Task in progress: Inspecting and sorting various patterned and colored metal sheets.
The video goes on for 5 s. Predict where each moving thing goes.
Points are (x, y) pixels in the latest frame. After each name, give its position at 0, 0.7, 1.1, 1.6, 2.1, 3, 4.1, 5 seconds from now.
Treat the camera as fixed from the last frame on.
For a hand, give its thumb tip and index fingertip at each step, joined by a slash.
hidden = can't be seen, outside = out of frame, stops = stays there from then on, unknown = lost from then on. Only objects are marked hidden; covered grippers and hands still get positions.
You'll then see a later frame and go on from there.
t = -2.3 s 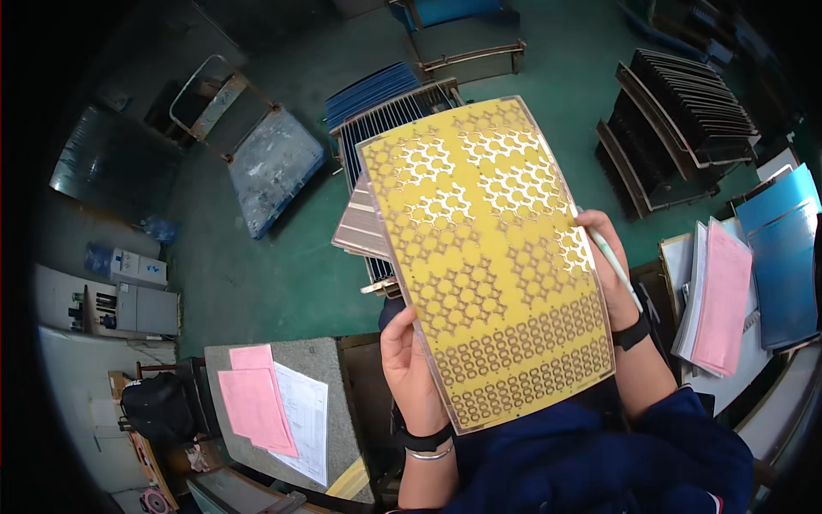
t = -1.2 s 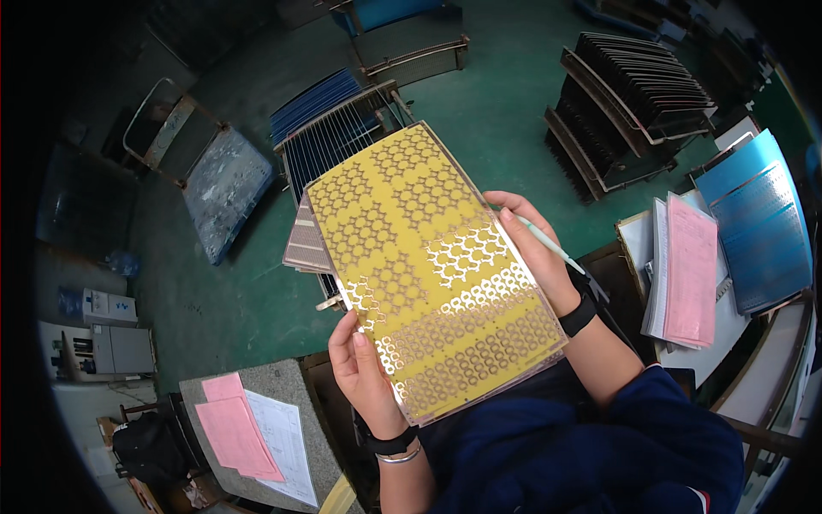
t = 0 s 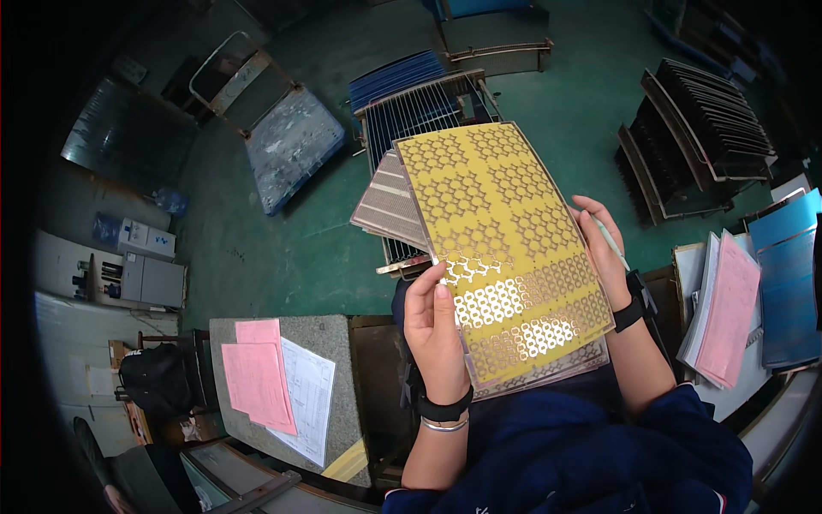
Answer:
yellow patterned metal sheet: (501, 251) (499, 242) (470, 233) (460, 229) (459, 235) (449, 228) (510, 280) (511, 242)
pale green craft knife: (610, 240) (612, 235) (640, 274) (567, 373) (555, 379) (559, 379) (617, 273) (627, 287)
left hand: (439, 288)/(441, 266) (450, 290)/(459, 263) (429, 285)/(436, 256) (424, 282)/(432, 253) (421, 285)/(429, 257) (419, 295)/(423, 266) (427, 297)/(428, 290) (418, 320)/(435, 294)
right hand: (587, 212)/(573, 199) (585, 205)/(577, 187) (635, 260)/(606, 225) (514, 367)/(517, 353) (507, 374)/(506, 363) (512, 379)/(506, 370) (580, 250)/(580, 242) (601, 255)/(591, 231)

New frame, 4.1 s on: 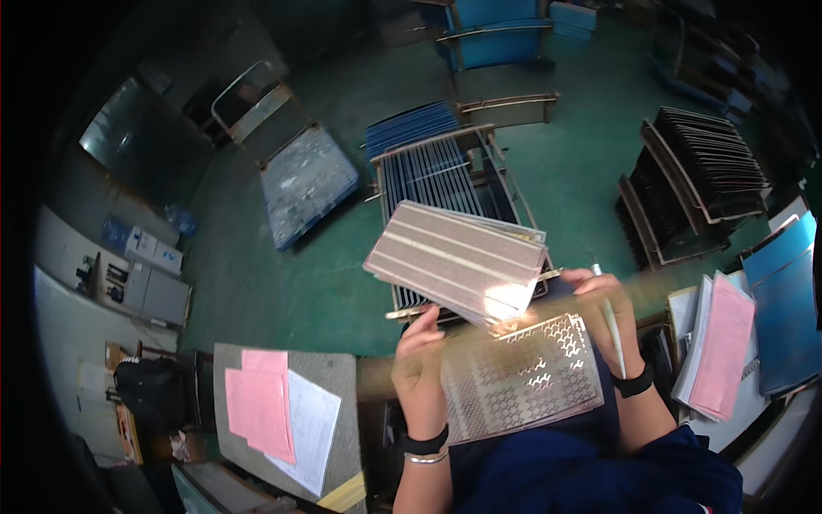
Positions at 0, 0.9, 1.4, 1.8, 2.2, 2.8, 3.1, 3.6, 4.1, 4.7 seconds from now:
yellow patterned metal sheet: (514, 328) (515, 293) (502, 375) (505, 381) (509, 391) stops
pale green craft knife: (611, 321) (622, 333) (628, 323) (543, 314) (567, 348) (542, 277) (541, 288) (553, 284) (571, 258) hidden
stack of patterned metal sheets: (462, 272) (462, 272) (462, 272) (462, 272) (462, 272) (462, 272) (471, 259) (465, 268) (473, 268) (445, 279)
left hand: (438, 341)/(439, 335) (427, 362)/(444, 338) (381, 390)/(380, 385) (469, 347)/(462, 335) (470, 359)/(466, 355) (470, 325)/(452, 313) (460, 326)/(449, 321) (460, 320)/(460, 315) (468, 319)/(464, 311) (487, 302)/(485, 295)
right hand: (578, 301)/(578, 294) (599, 305)/(590, 283) (609, 300)/(605, 295) (534, 299)/(532, 290) (552, 333)/(551, 327) (540, 266)/(539, 252) (540, 274)/(537, 263) (546, 271)/(547, 259) (554, 250)/(554, 238) (544, 257)/(540, 245)

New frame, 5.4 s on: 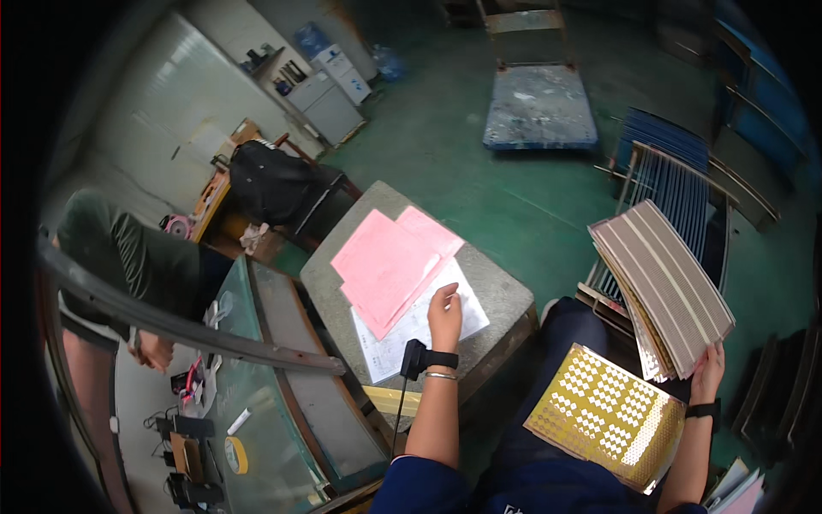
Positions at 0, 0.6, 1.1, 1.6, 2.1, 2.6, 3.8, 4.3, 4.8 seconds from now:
yellow patterned metal sheet: (605, 416) (605, 416) (605, 416) (605, 416) (605, 408) (657, 391) (664, 398) (601, 398) (625, 407)
pale green craft knife: hidden (702, 426) hidden hidden (631, 480) (706, 474) (710, 479) (710, 492) outside
left hand: (455, 295)/(455, 286) (581, 304)/(590, 289) unknown
right hand: (711, 343)/(714, 334) (715, 404)/(718, 394) unknown

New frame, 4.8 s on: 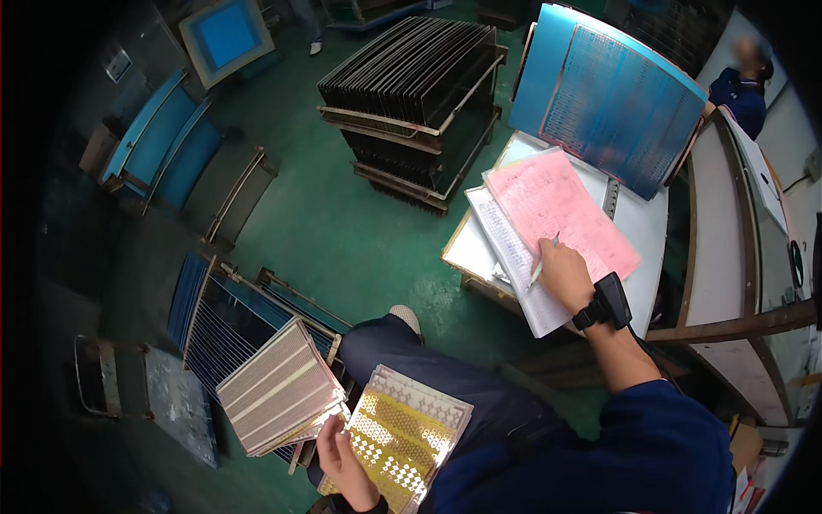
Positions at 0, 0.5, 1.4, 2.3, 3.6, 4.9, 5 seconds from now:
pale green craft knife: (539, 266) (552, 269) (552, 257) (555, 244) (402, 362) (346, 370) (346, 369)
pink form in a clear sleeve: (559, 221) (561, 223) (483, 300) (443, 272) (345, 402) (325, 423) (325, 423)
left hand: (341, 436)/(333, 422) (453, 360)/(458, 347) (442, 346)/(446, 344) (377, 423)/(365, 415) (337, 422)/(322, 417) (323, 412)/(324, 409) (321, 412)/(323, 409)
right hand: (536, 262)/(544, 246) (547, 256)/(550, 256) (519, 254)/(526, 227) (518, 227)/(521, 236) (374, 359)/(369, 347) (346, 386)/(338, 360) (345, 384)/(338, 359)

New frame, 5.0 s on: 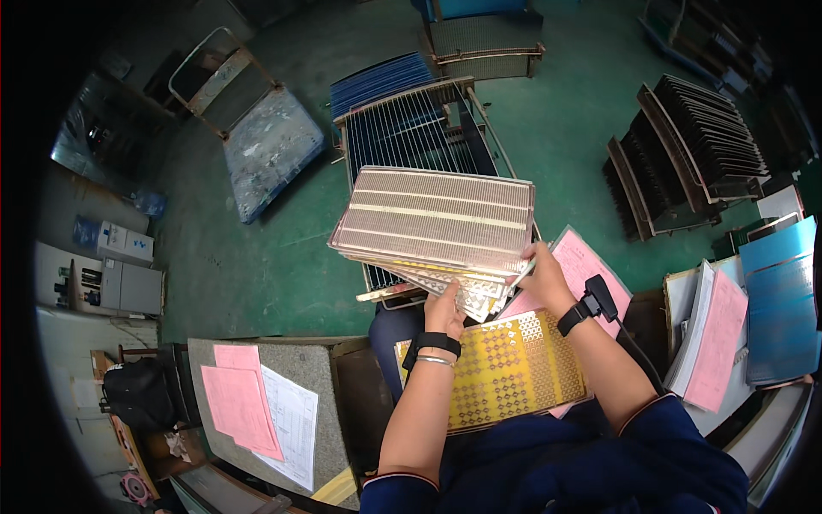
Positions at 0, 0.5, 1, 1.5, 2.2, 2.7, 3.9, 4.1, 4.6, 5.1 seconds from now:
pale green craft knife: (524, 271) (548, 227) (591, 227) (630, 233) (554, 224) (547, 257) (545, 245) (540, 248) (593, 237) (665, 291)
brown striped metal sheet: (434, 217) (439, 205) (456, 159) (547, 128) (509, 181) (467, 166) stops
stack of patterned metal sheets: (437, 262) (427, 269) (417, 256) (403, 226) (414, 235) (422, 235) (423, 213) stops
yellow patterned metal sheet: (443, 271) (442, 263) (422, 237) (410, 213) (415, 222) (432, 220) (450, 236) (452, 244) (463, 242) (516, 289)
left hand: (454, 278)/(453, 276) (440, 275)/(442, 277) (431, 271)/(432, 270) (426, 276)/(419, 266) (426, 273)/(424, 265) (448, 272)/(464, 292) (373, 292)/(373, 285) (376, 298)/(372, 291) (386, 314)/(387, 299) (424, 377)/(421, 358)
right hand: (508, 280)/(527, 257) (529, 221)/(537, 228) (555, 199)/(557, 205) (609, 202)/(606, 202) (540, 219)/(538, 216) (540, 241)/(541, 224) (533, 230)/(538, 222) (531, 236)/(534, 226) (571, 227)/(566, 223) (641, 258)/(626, 252)

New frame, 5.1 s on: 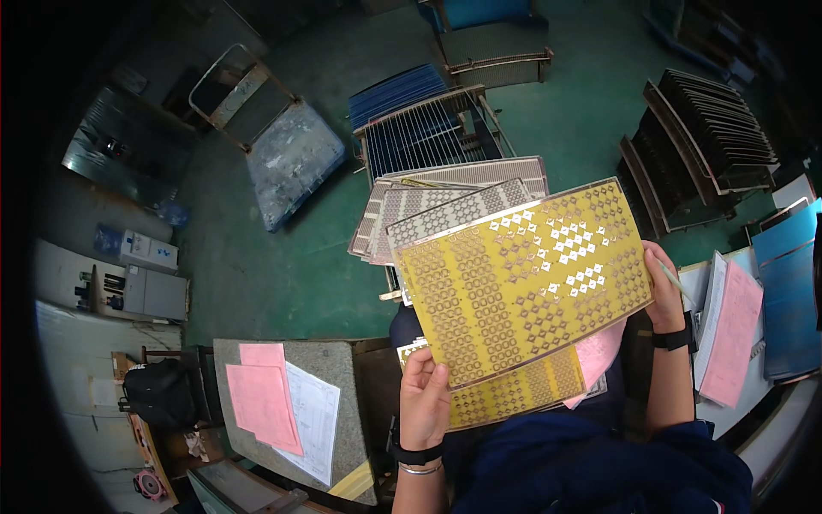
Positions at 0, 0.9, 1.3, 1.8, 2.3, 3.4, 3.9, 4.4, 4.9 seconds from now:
pale green craft knife: (674, 281) (684, 305) (683, 292) (678, 284) (677, 281) (673, 284) (675, 283) (624, 312) (642, 320)
yellow patterned metal sheet: (527, 281) (530, 308) (551, 330) (529, 319) (529, 313) (520, 311) (514, 313) (449, 269) (502, 307)
left hand: (439, 366)/(437, 349) (383, 365)/(409, 340) (416, 373)/(395, 359) (410, 374)/(413, 348) (418, 378)/(418, 353) (395, 367)/(391, 339) (400, 364)/(397, 334) (409, 366)/(415, 326) (453, 367)/(464, 345)
right hand: (649, 250)/(634, 245) (657, 274)/(645, 268) (664, 268)/(661, 261) (653, 256)/(647, 243) (652, 255)/(649, 238) (645, 253)/(624, 241) (637, 253)/(617, 243) (591, 290)/(571, 278) (603, 289)/(576, 278)

